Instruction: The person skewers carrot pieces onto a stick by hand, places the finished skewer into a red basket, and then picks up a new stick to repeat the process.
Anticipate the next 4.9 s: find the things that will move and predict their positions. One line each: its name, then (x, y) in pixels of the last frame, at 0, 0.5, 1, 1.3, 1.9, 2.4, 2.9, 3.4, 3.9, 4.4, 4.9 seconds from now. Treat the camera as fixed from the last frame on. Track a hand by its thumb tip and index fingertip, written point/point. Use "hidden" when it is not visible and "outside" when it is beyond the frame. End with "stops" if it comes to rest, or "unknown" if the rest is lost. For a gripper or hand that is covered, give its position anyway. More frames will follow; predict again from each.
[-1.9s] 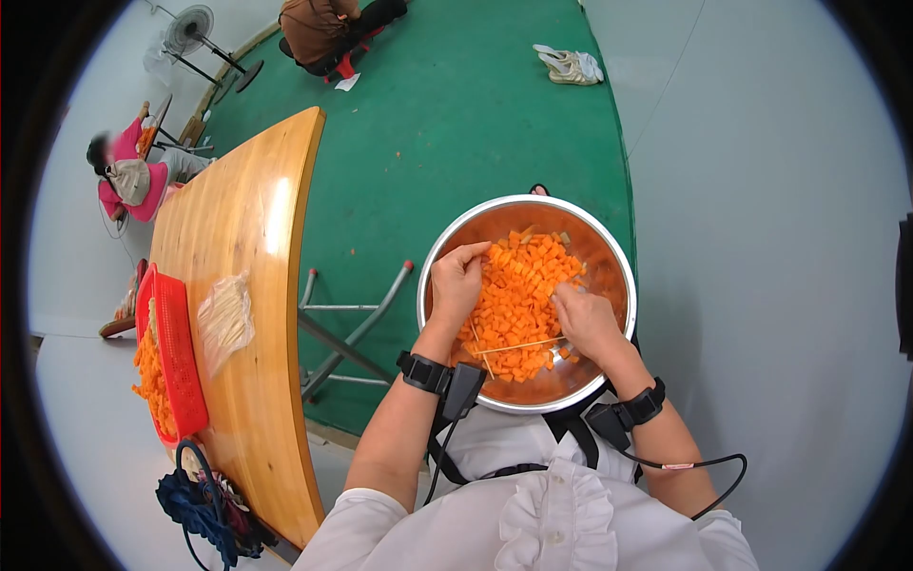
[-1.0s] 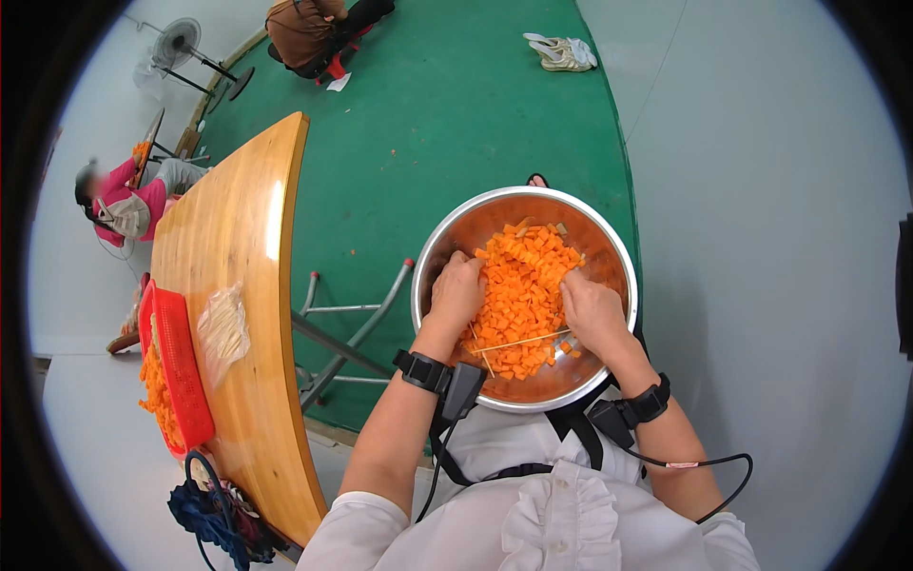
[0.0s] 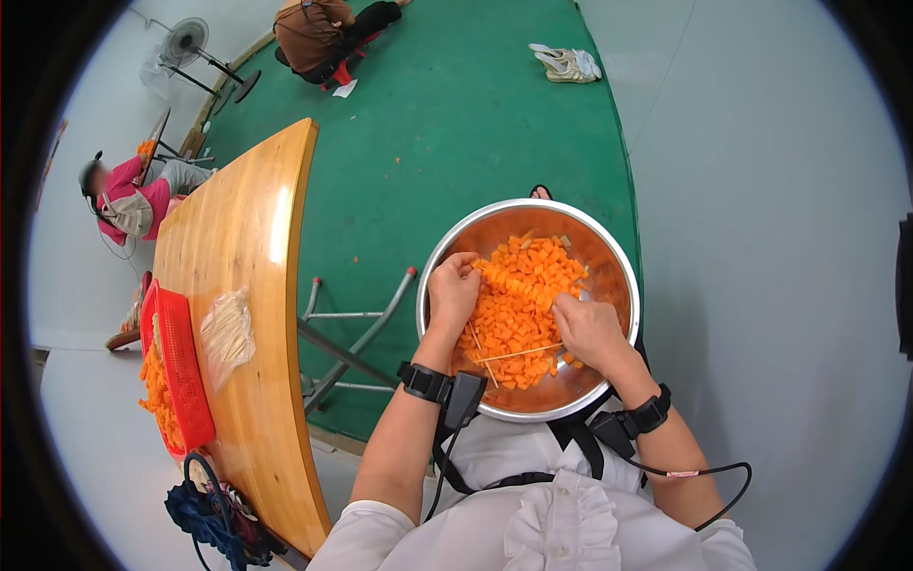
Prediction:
skewer of carrot pieces: (516, 284) (516, 286) (516, 286) (519, 286) (520, 287) (522, 287) (523, 287) (538, 280) (537, 281) (522, 281) (522, 282)
left hand: (475, 268)/(472, 256) (477, 271)/(473, 258) (477, 271)/(476, 258) (479, 274)/(478, 260) (480, 274)/(481, 259) (479, 275)/(484, 258) (481, 276)/(486, 258) (478, 285)/(479, 274) (478, 284)/(478, 280) (472, 264)/(477, 260) (475, 266)/(477, 254)
right hand: (556, 309)/(564, 313) (555, 314)/(563, 322) (553, 312)/(563, 321) (556, 313)/(565, 320) (557, 311)/(565, 319) (559, 311)/(564, 318) (561, 313)/(568, 317) (573, 306)/(578, 309) (575, 308)/(576, 311) (568, 306)/(572, 309) (563, 304)/(569, 308)

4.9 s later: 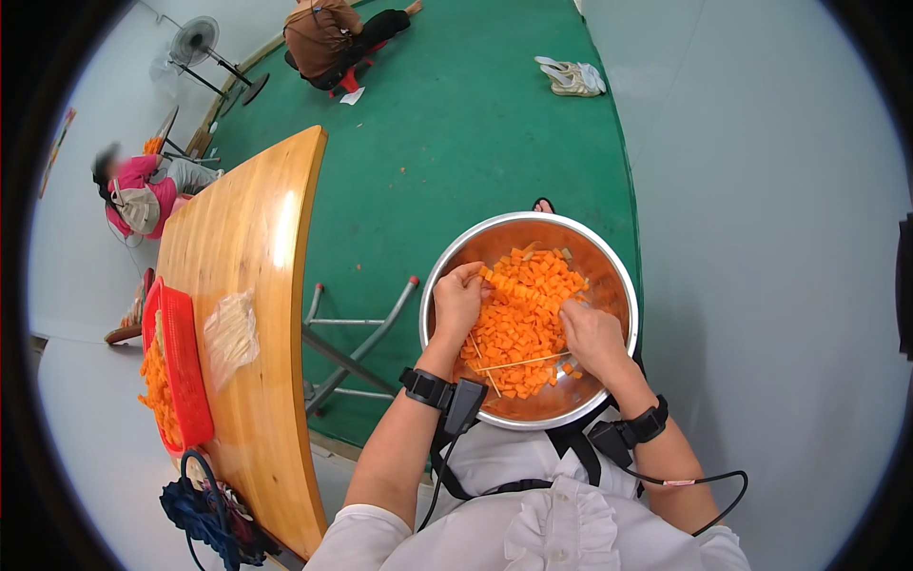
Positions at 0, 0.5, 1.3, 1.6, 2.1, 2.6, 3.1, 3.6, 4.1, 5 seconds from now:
skewer of carrot pieces: (524, 293) (524, 291) (534, 289) (545, 285) (543, 285) (529, 290) (526, 292) (525, 298) stops
left hand: (478, 276)/(480, 264) (477, 280)/(481, 266) (474, 280)/(475, 257) (475, 291)/(481, 271) (477, 296)/(486, 279) (482, 284)/(482, 270) (486, 284)/(481, 268) (494, 292)/(486, 275) stops

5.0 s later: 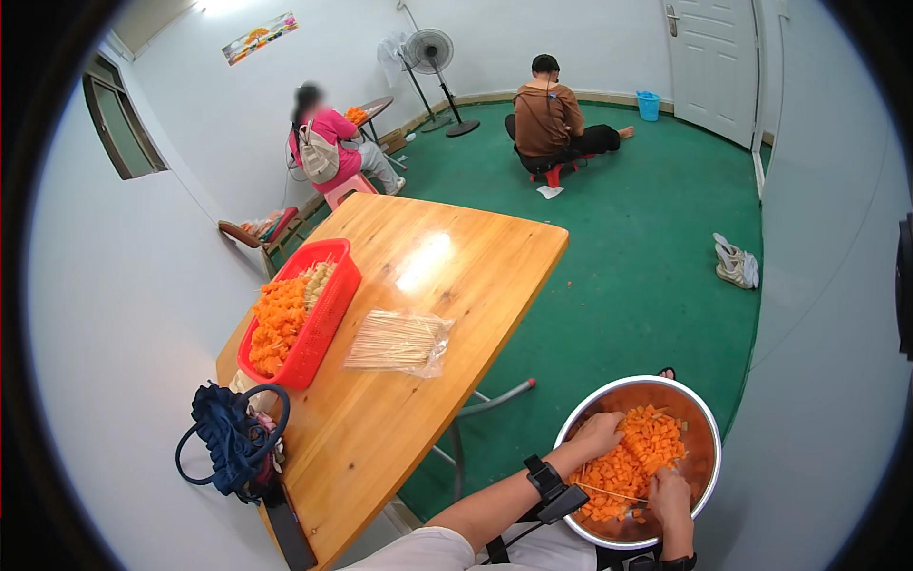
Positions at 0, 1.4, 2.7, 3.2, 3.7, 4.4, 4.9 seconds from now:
skewer of carrot pieces: (641, 447) (642, 443) (647, 445) (661, 431) (656, 431) (655, 436) (653, 439)
left hand: (621, 432)/(621, 419) (622, 425)/(619, 413) (619, 423)/(623, 406) (616, 455)/(626, 441) stops

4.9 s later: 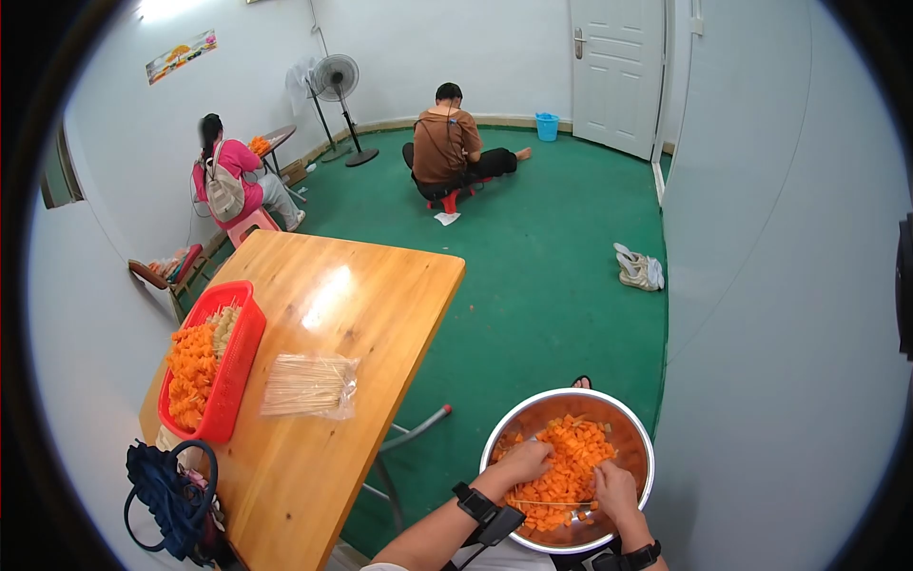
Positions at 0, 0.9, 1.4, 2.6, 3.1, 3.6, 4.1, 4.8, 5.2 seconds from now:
skewer of carrot pieces: (579, 447) (599, 427) (612, 401) (266, 307) (190, 350) (193, 339) stops
left hand: (550, 464)/(549, 455) (548, 465)/(549, 462) (547, 476)/(557, 474) (570, 491)/(572, 482) (561, 482)/(562, 472) (570, 490)/(571, 481) (551, 495)/(561, 489) (562, 479)/(564, 475) (560, 461)/(560, 450)
right hand: (596, 471)/(597, 478) (619, 453)/(611, 459) (629, 434)/(622, 440) (269, 324)/(284, 321) (192, 355)/(200, 351) (328, 291)/(338, 296) (586, 429)/(585, 432) (588, 493)/(591, 493) (584, 506)/(586, 503)

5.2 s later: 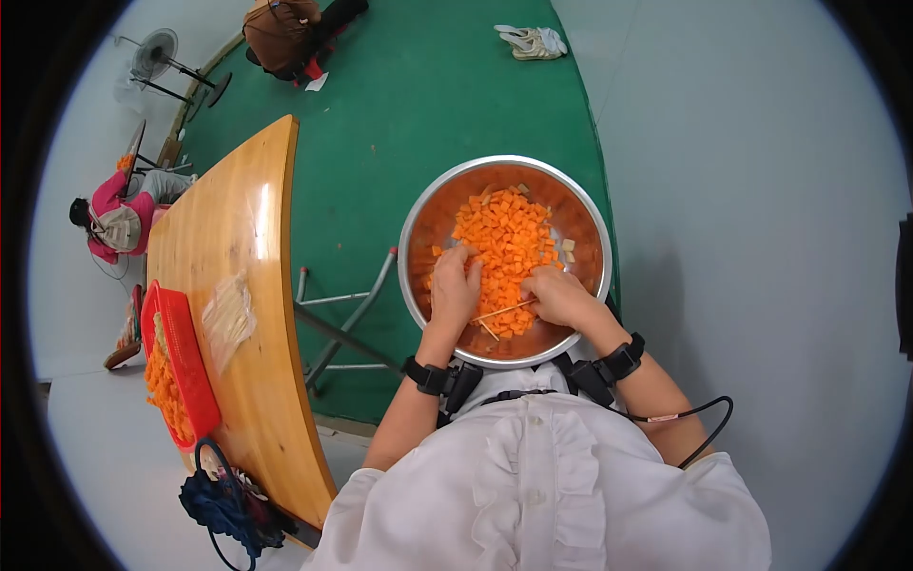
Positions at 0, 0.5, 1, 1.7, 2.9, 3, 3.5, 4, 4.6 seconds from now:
bare bamboo stick: (505, 310) (495, 266) (492, 262) (500, 259) (524, 255) (523, 255) (525, 257) (520, 258) (525, 231)
left hand: (477, 262)/(473, 250) (452, 241)/(457, 234) (449, 237)/(459, 230) (460, 242)/(462, 236) (460, 247)/(468, 242) (460, 247)/(469, 242) (473, 240)/(476, 234) (476, 236)/(477, 232) (482, 242)/(485, 237)
right hand: (532, 303)/(533, 299) (526, 274)/(533, 279) (520, 271)/(521, 271) (529, 272)/(529, 272) (540, 281)/(544, 265) (540, 280)/(545, 268) (543, 276)/(546, 268) (540, 276)/(543, 268) (539, 253)/(544, 240)

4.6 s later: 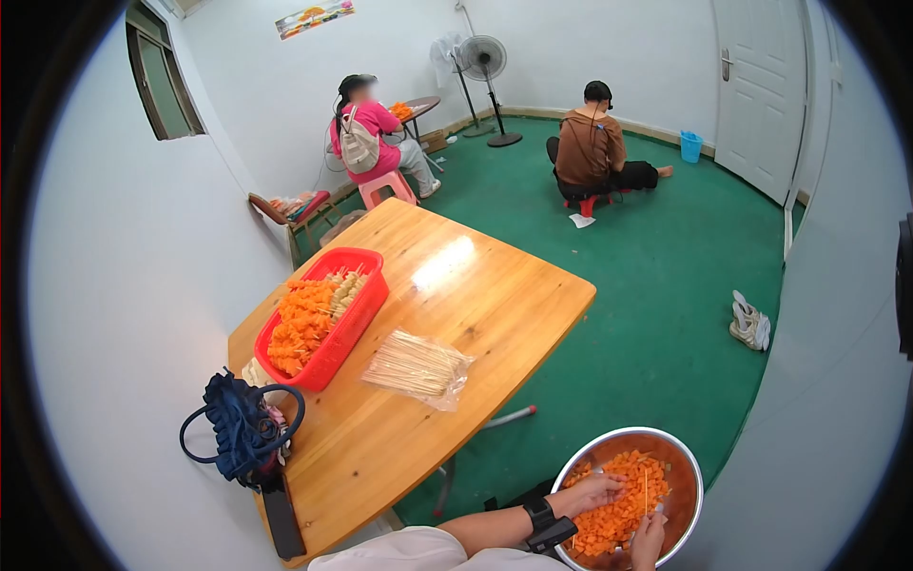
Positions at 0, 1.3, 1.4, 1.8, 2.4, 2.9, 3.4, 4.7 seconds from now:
bare bamboo stick: (646, 494) (629, 499) stops
right hand: (645, 519)/(654, 511) (636, 526)/(638, 523) stops

